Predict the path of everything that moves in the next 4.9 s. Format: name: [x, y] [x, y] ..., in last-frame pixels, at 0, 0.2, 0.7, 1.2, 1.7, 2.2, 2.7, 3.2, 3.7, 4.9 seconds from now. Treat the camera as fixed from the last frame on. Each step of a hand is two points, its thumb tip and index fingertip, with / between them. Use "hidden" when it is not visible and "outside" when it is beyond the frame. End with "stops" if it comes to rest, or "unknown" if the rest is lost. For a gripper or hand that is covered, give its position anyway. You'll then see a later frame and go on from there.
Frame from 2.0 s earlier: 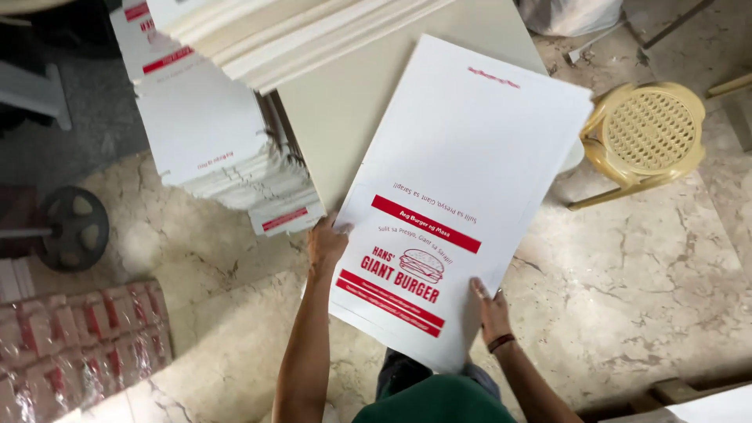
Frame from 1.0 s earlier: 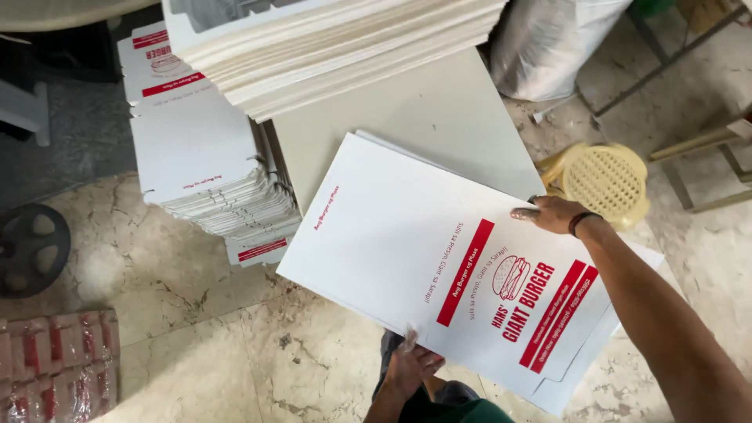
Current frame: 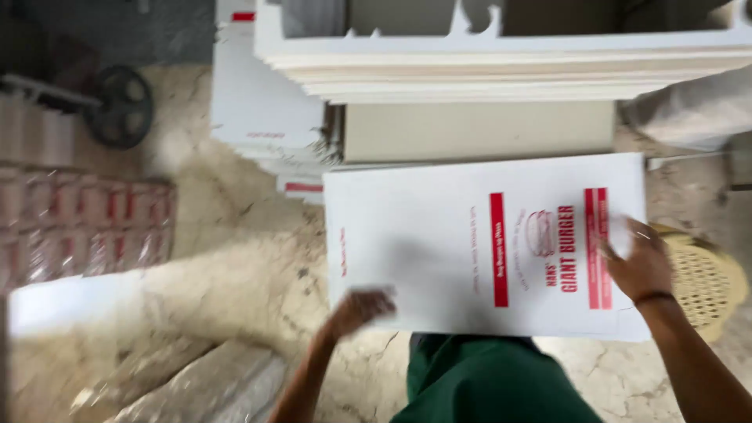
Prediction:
white printed burger box cardboard sheets: [488, 247] [494, 262] [480, 251] [458, 238] [470, 244] [491, 246] [495, 244] [486, 242] [486, 244] [494, 252]
left hand: [367, 303]/[386, 301] [336, 229]/[318, 218] [330, 196]/[331, 189] [330, 196]/[331, 187] [541, 192]/[555, 161] [571, 182]/[569, 160] [558, 184]/[562, 150] [374, 285]/[344, 262] [385, 285]/[345, 260] [395, 285]/[347, 263]
right hand: [595, 244]/[619, 222] [631, 289]/[648, 289] [621, 314]/[630, 307] [618, 315]/[629, 308] [597, 343]/[588, 350] [585, 328]/[572, 329] [630, 330]/[645, 342] [614, 304]/[625, 309] [615, 306]/[621, 311] [633, 311]/[637, 299]

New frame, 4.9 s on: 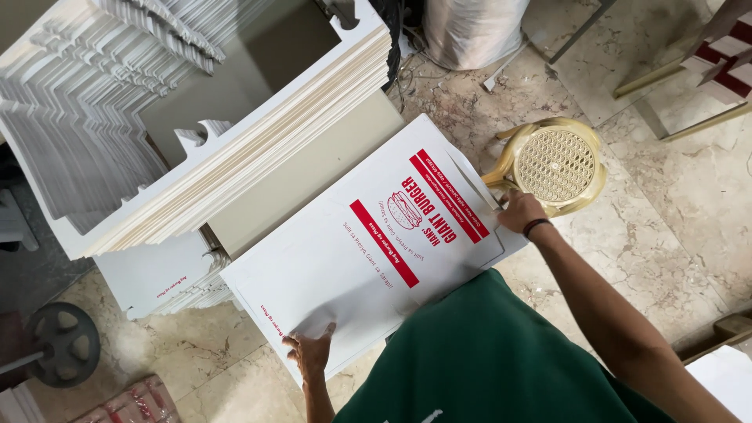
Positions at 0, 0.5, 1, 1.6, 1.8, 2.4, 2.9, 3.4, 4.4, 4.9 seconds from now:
white printed burger box cardboard sheets: [374, 249] [364, 263] [353, 294] [363, 291] [365, 283] [378, 266] [383, 266] [376, 265] [362, 260] [353, 258]
left hand: [334, 326]/[289, 336] [329, 328]/[285, 338] [285, 366]/[268, 369] [264, 370]/[251, 363] [276, 372]/[266, 363] [302, 377]/[280, 383] [302, 364]/[267, 368] [495, 241]/[444, 215] [418, 184]/[410, 159] [451, 231]/[442, 192]
right hand: [501, 214]/[502, 202] [491, 232]/[487, 231] [486, 267]/[483, 249] [498, 316]/[500, 304] [510, 297]/[511, 295] [533, 236]/[522, 236] [519, 235]/[515, 231] [510, 262]/[515, 270] [449, 172]/[471, 188] [448, 183]/[476, 186]

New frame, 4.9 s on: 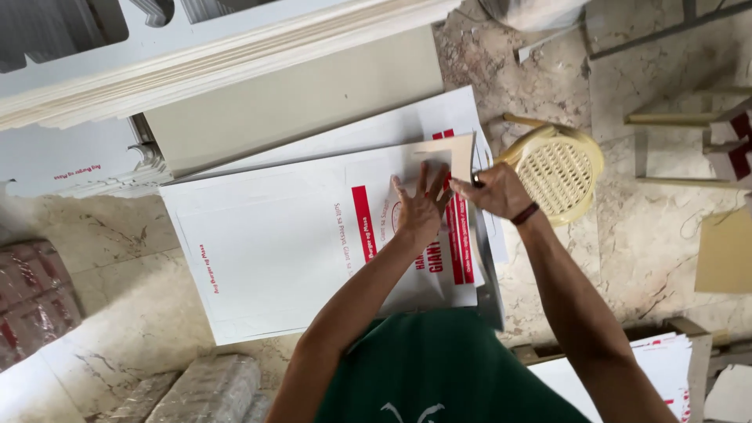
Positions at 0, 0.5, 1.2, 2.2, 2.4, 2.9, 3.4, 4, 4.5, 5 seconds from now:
white printed burger box cardboard sheets: [331, 239] [345, 242] [344, 246] [362, 228] [364, 228] [364, 229] [361, 230] [361, 242] [364, 243] [347, 253]
left hand: [444, 238]/[451, 193] [416, 233]/[437, 190] [422, 241]/[435, 196] [349, 303]/[392, 301] [357, 298]/[400, 298] [355, 298]/[399, 290] [356, 293]/[394, 280] [366, 288]/[403, 269] [268, 331]/[300, 290] [246, 337]/[286, 297]
right hand: [462, 187]/[490, 202] [448, 167]/[457, 155] [517, 197]/[529, 188] [379, 300]/[380, 307] [388, 296]/[389, 307] [378, 303]/[382, 306] [382, 302]/[384, 300] [372, 302]/[365, 324] [346, 325]/[340, 328] [246, 344]/[248, 348]

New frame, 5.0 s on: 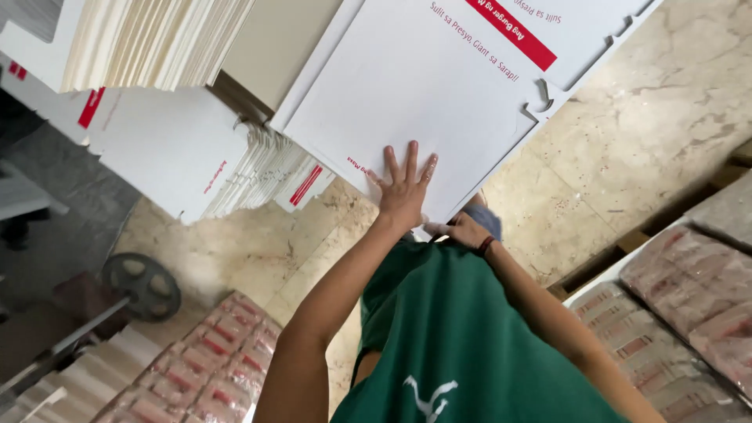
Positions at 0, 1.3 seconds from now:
left hand: [420, 215]/[434, 152] [373, 183]/[402, 121]
right hand: [425, 221]/[429, 228] [409, 220]/[405, 245]

